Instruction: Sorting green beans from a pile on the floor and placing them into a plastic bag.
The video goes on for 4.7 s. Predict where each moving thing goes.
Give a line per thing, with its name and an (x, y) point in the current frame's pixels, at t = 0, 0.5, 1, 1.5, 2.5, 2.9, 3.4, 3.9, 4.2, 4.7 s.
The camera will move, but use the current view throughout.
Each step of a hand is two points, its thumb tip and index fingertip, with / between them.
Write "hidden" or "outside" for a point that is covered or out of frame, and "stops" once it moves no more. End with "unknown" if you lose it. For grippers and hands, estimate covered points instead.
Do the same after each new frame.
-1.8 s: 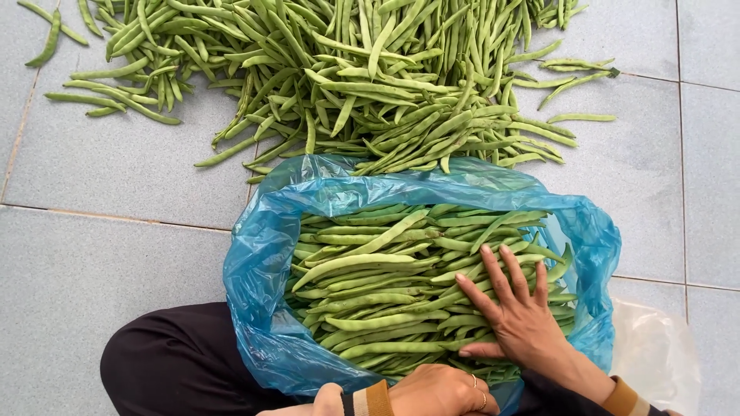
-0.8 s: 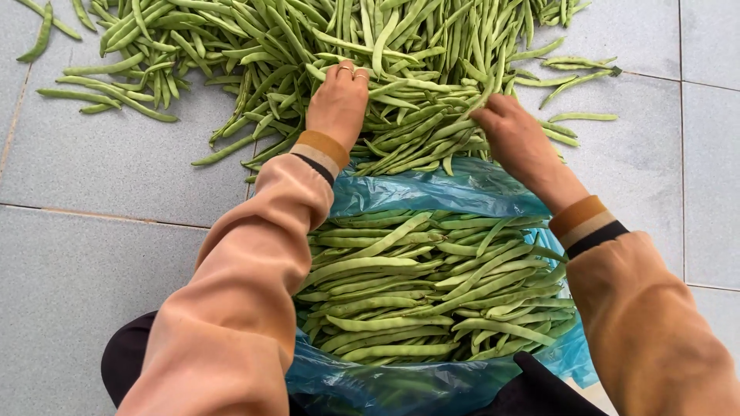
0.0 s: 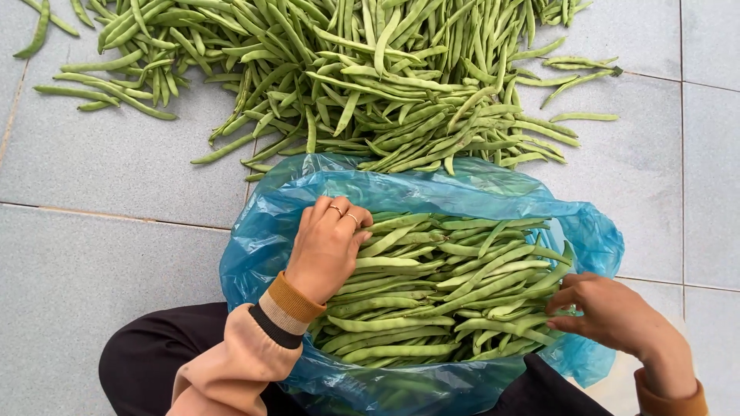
green bean: hidden hidden (444, 149) (538, 228) hidden hidden hidden hidden hidden hidden
green bean: (346, 114) (346, 114) (346, 114) (346, 114) (346, 114) (361, 109) (340, 147) (372, 290) stops
green bean: hidden hidden hidden hidden hidden (477, 99) (520, 265) (478, 288) hidden hidden
left hand: (365, 233)/(369, 224) (393, 190)/(393, 185) (362, 83)/(370, 69) (402, 247)/(412, 235) (380, 187)/(388, 184) (354, 94)/(355, 100) (342, 170)/(354, 162) (360, 302)/(373, 287) (370, 216)/(375, 208) (384, 45)/(367, 46)
right hand: (550, 331)/(553, 319) (480, 160)/(466, 143) (456, 149)/(447, 140) (575, 241)/(592, 237) (492, 109)/(471, 88) (498, 102)/(492, 93) (555, 275)/(546, 259) (503, 297)/(490, 284) (540, 208)/(518, 203) (433, 92)/(428, 75)

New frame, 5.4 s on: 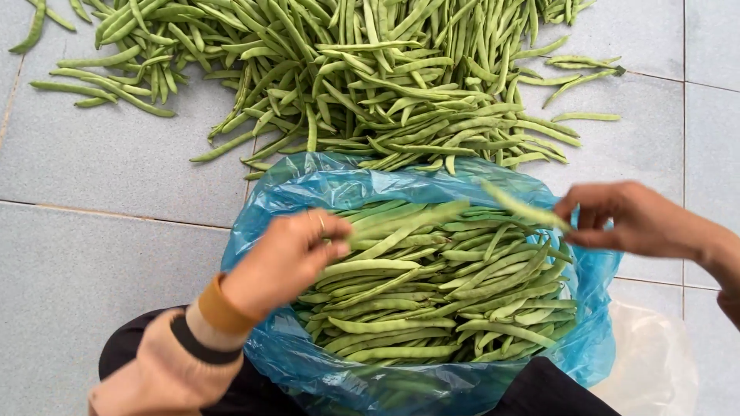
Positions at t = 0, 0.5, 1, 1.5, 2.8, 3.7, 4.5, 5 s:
green bean: (410, 221) (387, 305) (379, 306) (379, 306) hidden hidden hidden hidden
long pale green bean: (523, 208) (526, 318) (522, 326) stops
wavy green bean: hidden hidden hidden (406, 100) (397, 327) stops
green bean: hidden hidden hidden (469, 100) (513, 273) (513, 273) hidden hidden
green bean: hidden hidden hidden hidden hidden (436, 46) (425, 251) (428, 255)
green bean: hidden hidden hidden hidden hidden (428, 98) (476, 269) (494, 263)
left hand: (346, 249)/(357, 232) (354, 327)/(364, 306) (404, 116)/(410, 93) (386, 106)/(392, 95) (382, 250)/(381, 242) (403, 56)/(433, 40) (423, 250)/(426, 242) (413, 260)/(426, 248)
right hand: (572, 242)/(559, 233) (553, 308)/(542, 288) (478, 104)/(466, 97) (481, 115)/(481, 112) (537, 212)/(531, 208) (436, 101)/(439, 100) (469, 275)/(473, 273) (504, 194)/(491, 196)

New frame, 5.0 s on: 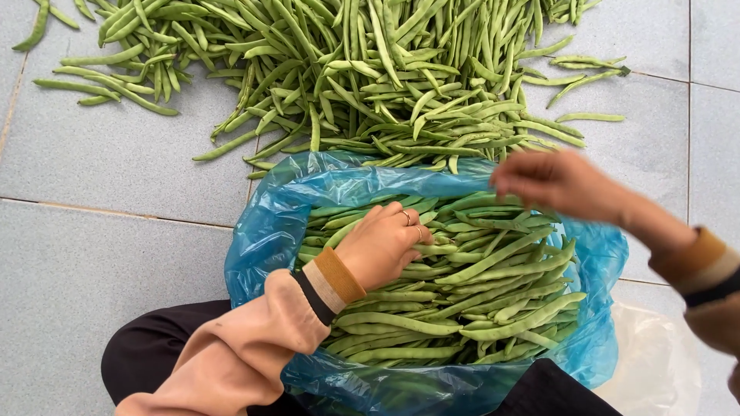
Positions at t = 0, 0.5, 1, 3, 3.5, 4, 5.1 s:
green bean: (428, 250) (391, 262) (391, 262) (391, 262) (391, 262) (391, 262) hidden
green bean: hidden hidden hidden hidden (353, 68) (367, 71) (393, 248)
left hand: (413, 255)/(426, 243) (424, 95)/(426, 83) (385, 121)/(395, 118) (343, 234)/(333, 227) (346, 90)/(341, 62) (338, 78)/(343, 73) (342, 269)/(344, 252)
right hand: (505, 188)/(491, 191) (458, 116)/(445, 106) (473, 100)/(469, 87) unknown

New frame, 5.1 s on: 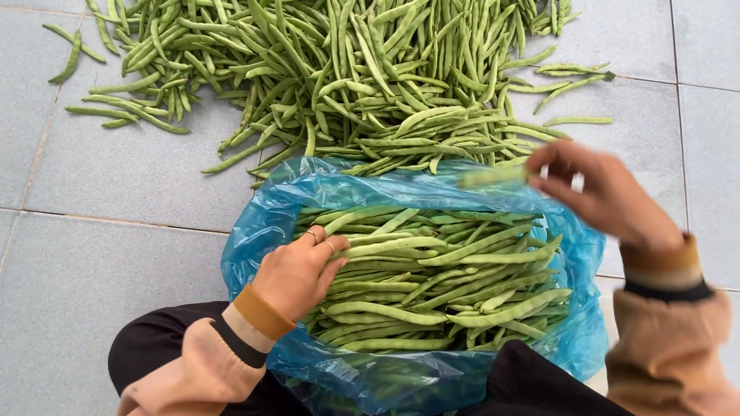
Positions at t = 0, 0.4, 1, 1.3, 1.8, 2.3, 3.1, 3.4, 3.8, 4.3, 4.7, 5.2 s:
green bean: (495, 176) (463, 256) (473, 248) (473, 248) (473, 248) (473, 248) hidden hidden hidden hidden hidden hidden
curved green bean: hidden hidden hidden hidden (376, 109) (386, 115) (384, 214) (388, 211) hidden hidden hidden hidden
green bean: hidden hidden hidden hidden (463, 137) (533, 135) (492, 238) (492, 238) (492, 238) (492, 238) hidden hidden
green bean: hidden hidden hidden hidden hidden hidden hidden hidden hidden (432, 183) (412, 285) hidden
left hand: (340, 260)/(342, 245) (351, 257)/(357, 236) (378, 144)/(384, 116) (379, 134)/(386, 133) (366, 118)/(374, 118) (353, 129)/(353, 121) (347, 224)/(350, 223) (398, 155)/(398, 153) (390, 145)/(397, 133) (410, 202)/(414, 188) (392, 301)/(400, 291) (416, 289)/(400, 271)
right hand: (536, 188)/(526, 173) (496, 264)/(494, 256) (460, 146)/(454, 115) (463, 158)/(462, 134) (467, 148)/(468, 141) (569, 164)/(574, 153) (505, 163)/(504, 159) (468, 159)/(466, 139) (466, 159)/(460, 153) (479, 146)/(473, 137) (471, 278)/(470, 270) (482, 182)/(477, 171)

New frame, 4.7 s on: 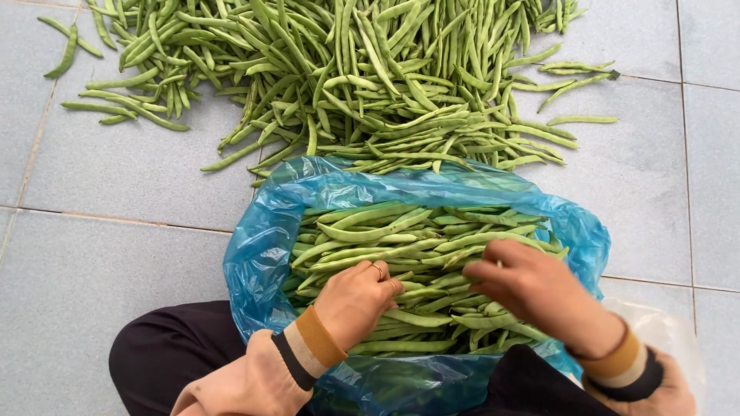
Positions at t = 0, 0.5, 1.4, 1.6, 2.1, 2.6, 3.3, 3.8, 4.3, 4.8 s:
green bean: hidden hidden (521, 136) (563, 170) (508, 275) (503, 270) (503, 270) hidden hidden hidden
green bean: hidden hidden hidden hidden hidden hidden (463, 116) (528, 306) (503, 278) (499, 276)
left hand: (390, 302)/(398, 292) (415, 291)/(399, 273) (387, 146)/(391, 143) (395, 138)/(400, 130) (388, 291)/(393, 280) (419, 260)/(414, 253) (401, 139)/(400, 132) (404, 290)/(408, 282) (392, 335)/(392, 329) (405, 140)/(407, 132)
right hand: (471, 281)/(470, 273) (484, 183)/(479, 172) (549, 156)/(548, 147) (596, 200)/(599, 184) (545, 284)/(543, 275) (497, 145)/(493, 131) (487, 136)/(483, 126) (582, 308)/(573, 298) (550, 295)/(545, 288) (465, 150)/(458, 126)

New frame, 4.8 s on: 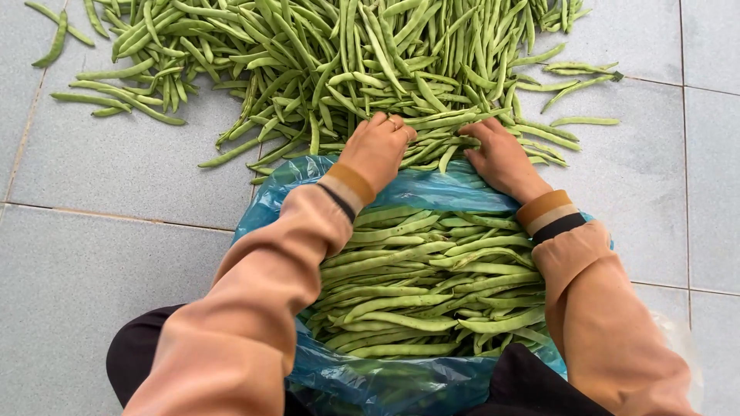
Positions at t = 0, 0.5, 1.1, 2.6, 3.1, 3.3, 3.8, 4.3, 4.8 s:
green bean: hidden (416, 129) (405, 248) (401, 312) (401, 312) (401, 312) hidden hidden hidden
green bean: hidden (486, 136) (545, 292) (514, 304) (514, 304) hidden hidden hidden hidden
long green bean: hidden hidden hidden (424, 125) (440, 136) (437, 268) (411, 326) (410, 319) (410, 319)
green bean: hidden hidden hidden (451, 159) (603, 157) (524, 283) (497, 303) (507, 295) (507, 295)
left hand: (407, 144)/(409, 136) (392, 129)/(391, 133) (359, 253)/(367, 248) (387, 138)/(379, 122) (374, 174)/(380, 164) (371, 278)/(377, 271) (352, 334)/(367, 316) (402, 247)/(395, 244) (418, 128)/(427, 123)
right hand: (467, 154)/(461, 130) (513, 142)/(509, 135) (579, 311)/(566, 288) (463, 158)/(452, 150) (579, 190)/(565, 163) (567, 302)/(551, 277) (521, 322)/(514, 307) (502, 154)/(489, 131) (494, 145)/(487, 135)

